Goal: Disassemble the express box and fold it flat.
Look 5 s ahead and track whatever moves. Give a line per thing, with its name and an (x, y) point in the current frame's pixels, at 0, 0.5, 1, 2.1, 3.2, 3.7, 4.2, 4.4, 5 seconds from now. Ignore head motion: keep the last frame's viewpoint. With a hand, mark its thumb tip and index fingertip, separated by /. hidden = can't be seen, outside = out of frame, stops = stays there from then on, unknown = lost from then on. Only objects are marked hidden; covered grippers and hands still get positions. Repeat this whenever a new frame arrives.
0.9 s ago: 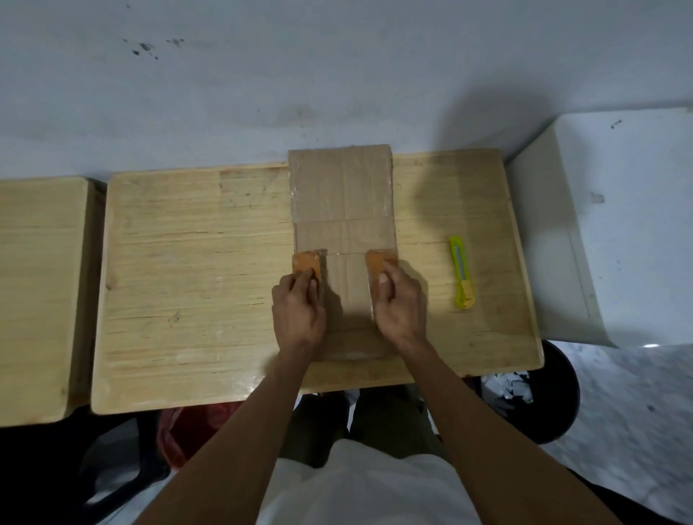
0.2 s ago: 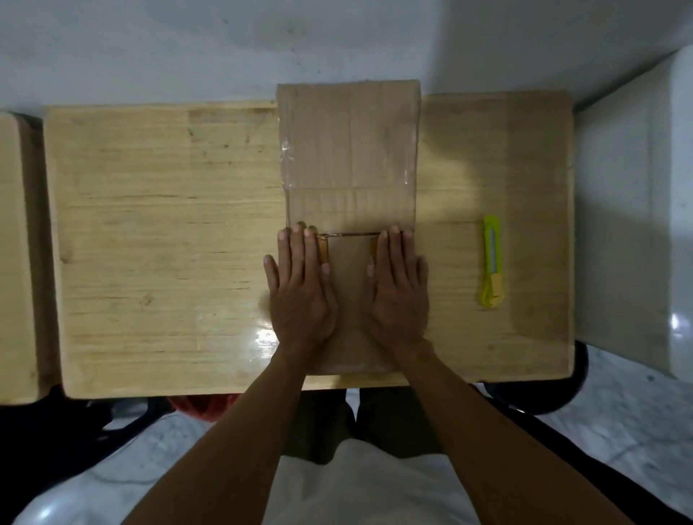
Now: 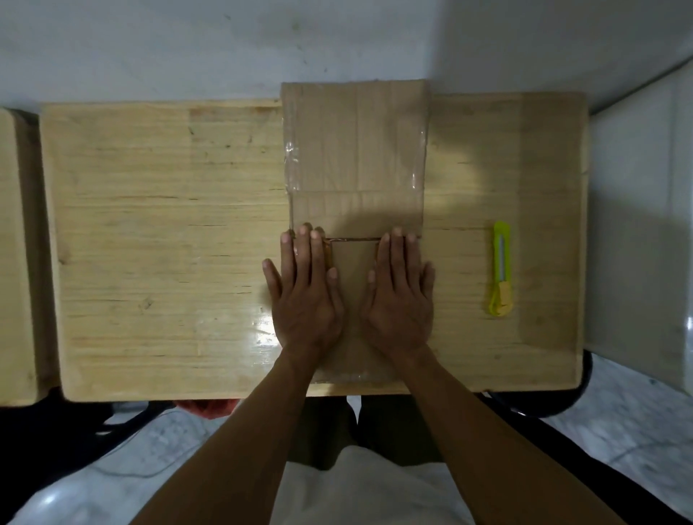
flattened brown cardboard express box: (354, 233) (354, 236) (354, 240) (355, 329) (357, 315) (355, 312) (352, 303) (354, 300) (354, 297)
left hand: (328, 272)/(308, 233) (315, 255)/(284, 216) (314, 258)/(276, 209) (312, 248)/(320, 282) (340, 299)/(315, 259) (337, 304)/(313, 264) (335, 293)/(310, 252) (338, 293)/(312, 251) (337, 287)/(313, 249)
right hand: (376, 275)/(393, 239) (400, 242)/(424, 207) (391, 251)/(423, 206) (399, 266)/(393, 245) (377, 300)/(392, 255) (372, 304)/(396, 263) (368, 292)/(393, 251) stops

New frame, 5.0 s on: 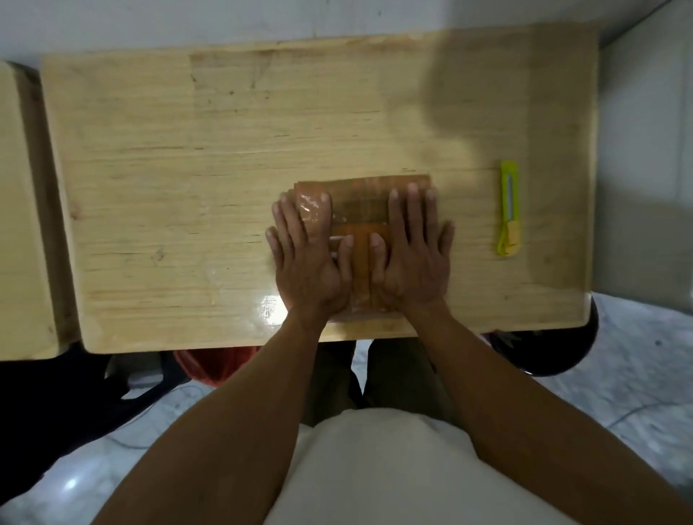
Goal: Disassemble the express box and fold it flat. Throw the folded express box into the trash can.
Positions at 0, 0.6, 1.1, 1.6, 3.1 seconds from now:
flattened brown cardboard express box: (363, 247) (359, 268) (419, 205) (639, 439) (642, 377)
left hand: (345, 237)/(320, 198) (341, 249)/(309, 211) (384, 159)/(358, 106) (675, 411)/(691, 332) (647, 364)/(633, 327)
right hand: (377, 238)/(402, 196) (384, 239)/(427, 199) (493, 156)/(561, 98) outside (673, 398)/(675, 398)

